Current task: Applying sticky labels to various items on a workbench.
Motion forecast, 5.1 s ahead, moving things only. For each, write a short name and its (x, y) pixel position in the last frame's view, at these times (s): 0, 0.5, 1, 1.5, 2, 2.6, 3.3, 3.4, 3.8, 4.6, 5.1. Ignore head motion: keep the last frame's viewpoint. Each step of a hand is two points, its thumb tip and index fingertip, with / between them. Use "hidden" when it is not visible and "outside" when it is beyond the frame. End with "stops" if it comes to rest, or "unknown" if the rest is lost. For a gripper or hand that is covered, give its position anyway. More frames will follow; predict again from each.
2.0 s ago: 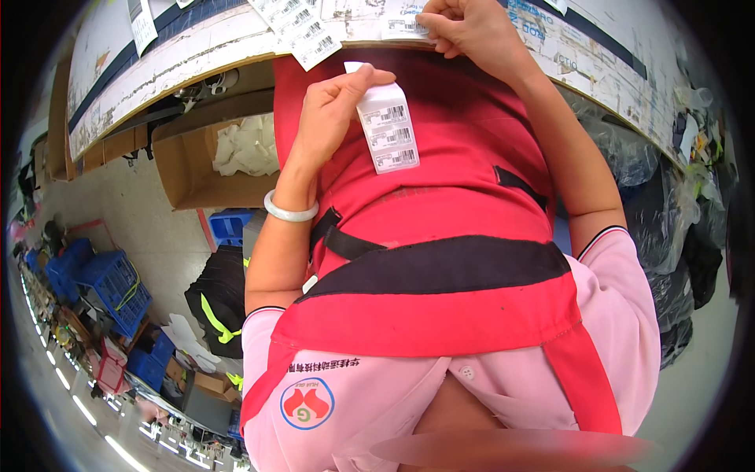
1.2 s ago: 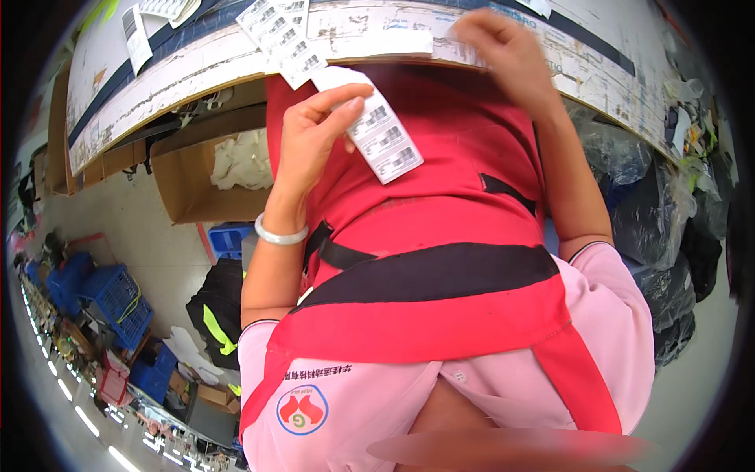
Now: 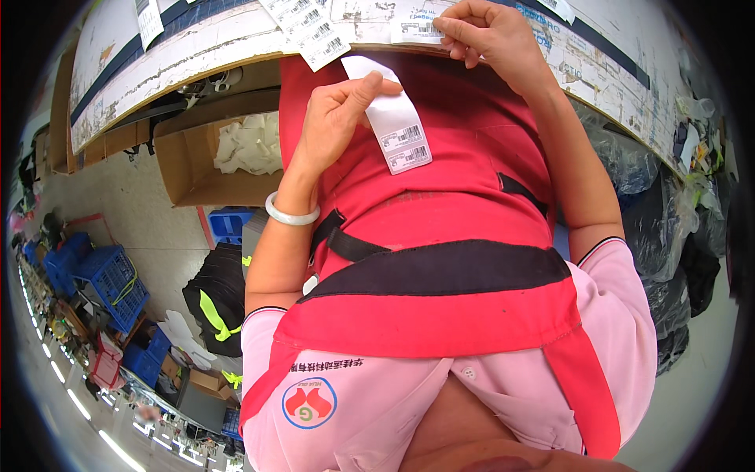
barcode label backing strip: (393, 118) (394, 119) (396, 120) (399, 119) (399, 117) (396, 111) (391, 102) (392, 101) (392, 111) stops
barcode sticker: (418, 28) (415, 29) (415, 29) (416, 31) outside (556, 3) stops
barcode sticker: hidden hidden hidden hidden hidden hidden (413, 117) (414, 114) (426, 30) (418, 30) (417, 30)
left hand: (374, 77)/(395, 92) (382, 80)/(398, 91) (384, 83)/(399, 92) (387, 84)/(402, 94) (391, 108)/(402, 100) (391, 114)/(400, 101) (405, 118)/(408, 108) (395, 109)/(405, 110) (381, 88)/(402, 106) (392, 100)/(407, 107) (392, 97)/(405, 105)
right hand: (443, 22)/(444, 28) (439, 21)/(440, 28) (438, 22)/(441, 27) (435, 22)/(437, 30) (558, 3)/(560, 8) (435, 116)/(435, 112) (423, 97)/(420, 95) (424, 96)/(421, 94) (446, 27)/(444, 30) (436, 21)/(437, 28) (438, 22)/(441, 28)

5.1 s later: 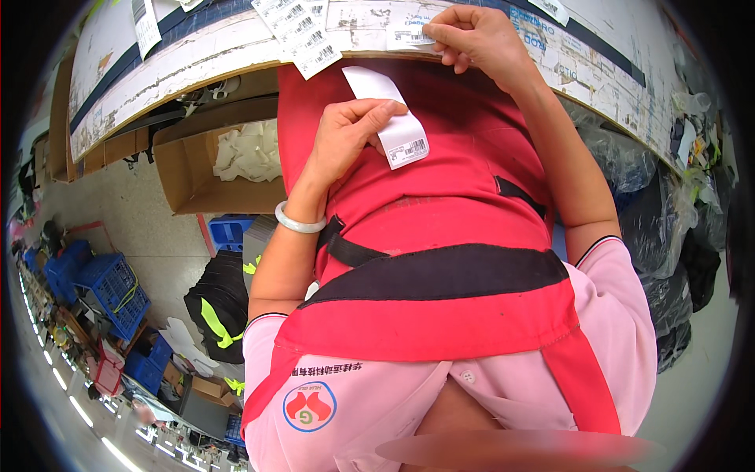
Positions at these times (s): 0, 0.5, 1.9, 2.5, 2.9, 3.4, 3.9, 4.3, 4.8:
barcode label backing strip: (392, 119) (391, 118) (380, 97) (381, 110) (382, 112) (380, 112) (380, 113) (327, 123) (213, 170)
barcode sticker: (412, 38) (443, 28) (556, 14) hidden hidden hidden hidden hidden hidden
barcode sticker: (407, 151) (412, 152) (404, 105) (413, 36) (412, 37) (410, 36) (459, 20) outside outside
left hand: (389, 104)/(402, 111) (381, 97)/(402, 107) (382, 102)/(400, 116) (372, 89)/(394, 110) (376, 93)/(396, 111) (377, 94)/(395, 111) (378, 103)/(394, 114) (321, 123)/(331, 107) (237, 169)/(218, 173)
right hand: (432, 28)/(435, 34) (462, 21)/(457, 25) (425, 92)/(421, 91) (434, 25)/(436, 33) (435, 27)/(439, 35) (432, 27)/(436, 33) (482, 10)/(479, 23) (551, 12)/(559, 19) (373, 56)/(363, 27)

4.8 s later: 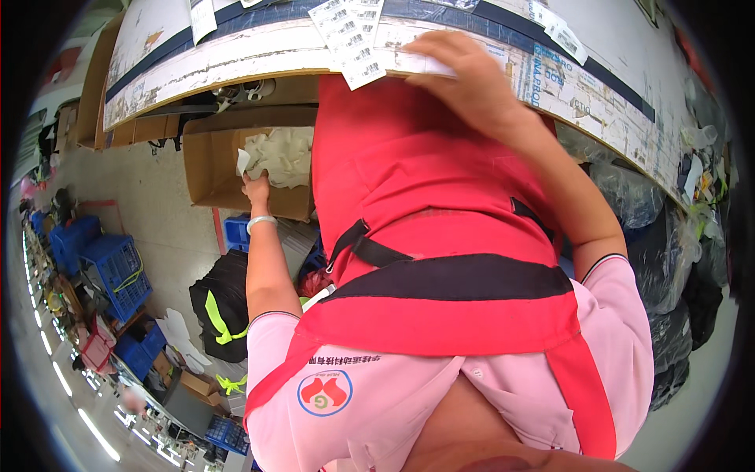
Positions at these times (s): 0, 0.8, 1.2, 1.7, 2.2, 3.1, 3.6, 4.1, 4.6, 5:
barcode label backing strip: (347, 42) (324, 104) (369, 103) (389, 103) (397, 129) (394, 149) (401, 144) (417, 139) (408, 136) (409, 137)
barcode sticker: hidden hidden hidden hidden hidden (397, 116) (407, 108) (470, 55) (457, 65) (455, 65)
barcode sticker: hidden hidden hidden hidden hidden hidden hidden (431, 113) (418, 105) (420, 106)
left hand: (266, 165)/(247, 166) (342, 96)/(354, 96) (357, 94)/(375, 92) (364, 101)/(376, 98) (384, 112)/(391, 111) (406, 120)/(411, 117) (417, 118)/(417, 108) (420, 116)/(426, 115) (408, 101)/(415, 103) (408, 102)/(416, 102)
right hand: (418, 77)/(413, 50) (362, 154)/(367, 143) (395, 139)/(398, 144) (401, 121)/(402, 124) (398, 133)/(390, 131) (431, 108)/(421, 113) (440, 107)/(428, 110) (490, 56)/(484, 57) (473, 58)/(474, 64) (472, 58)/(472, 66)

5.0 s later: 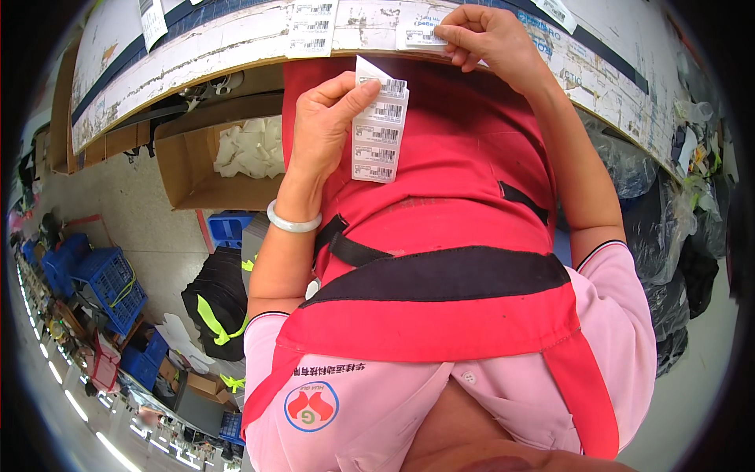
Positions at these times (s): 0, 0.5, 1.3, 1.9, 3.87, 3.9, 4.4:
barcode sticker: (423, 38) (424, 37) (428, 34) (553, 13) (562, 19) stops
barcode sticker: (387, 87) (388, 89) (391, 86) (400, 83) (421, 37) stops
left hand: (373, 85)/(383, 83) (374, 85)/(384, 84) (375, 84)/(384, 82) (374, 85)/(383, 78) (354, 67)/(374, 83) stops
right hand: (442, 27)/(444, 36) (441, 28)/(443, 37) (448, 26)/(448, 35) (571, 22)/(586, 24) (445, 28)/(446, 36) stops

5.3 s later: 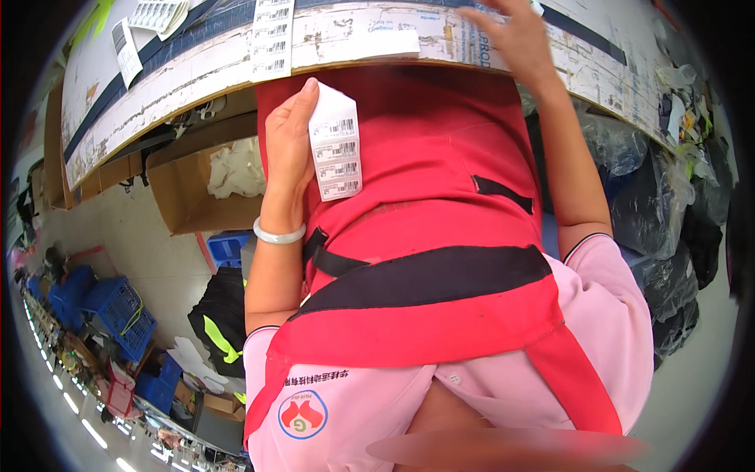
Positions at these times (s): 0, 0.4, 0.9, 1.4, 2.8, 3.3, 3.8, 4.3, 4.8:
barcode label backing strip: (335, 143) (333, 143) (335, 141) (342, 133) (351, 138) stops
barcode sticker: (334, 129) (326, 131) (328, 130) (328, 127) (423, 39) (374, 32) (372, 42) stops
left hand: (310, 86)/(336, 94) (307, 86)/(333, 94) (307, 83)/(334, 93) (321, 95)/(325, 70) (346, 105)/(365, 111) (338, 97)/(360, 101) (332, 91)/(353, 94) stops
right hand: (465, 14)/outside (371, 61)/(371, 19) (378, 63)/(373, 10) (357, 129)/(364, 132) (419, 61)/(406, 2) (407, 20)/(408, 20) (400, 27)/(405, 35) stops

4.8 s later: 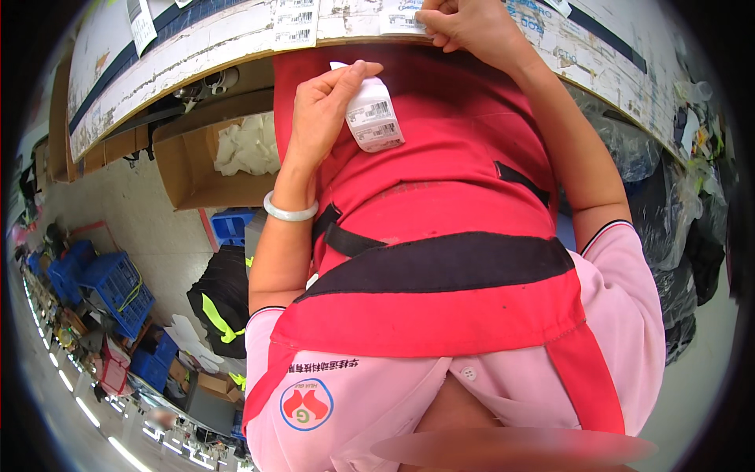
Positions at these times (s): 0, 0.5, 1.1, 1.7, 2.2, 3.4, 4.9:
barcode label backing strip: (370, 110) (363, 110) (373, 102) (379, 117) (375, 112) (381, 111) (371, 84)
barcode sticker: (405, 20) outside (556, 3) (556, 3) (556, 3) (556, 3) hidden
barcode sticker: hidden hidden (375, 87) (405, 37) (404, 20) (407, 19) outside
barcode sticker: hidden hidden hidden (387, 131) (382, 133) (387, 129) (393, 79)
left hand: (361, 66)/(380, 71) (357, 94)/(364, 80) (367, 81)/(375, 71) (356, 72)/(385, 93) (367, 76)/(380, 85) (368, 72)/(387, 82) (371, 98)/(386, 101)
right hand: (424, 11)/(428, 19) outside/(557, 2) (391, 101)/(395, 109) (429, 33)/(425, 36) (429, 8)/(431, 16) (429, 8)/(431, 16) (411, 69)/(409, 70)

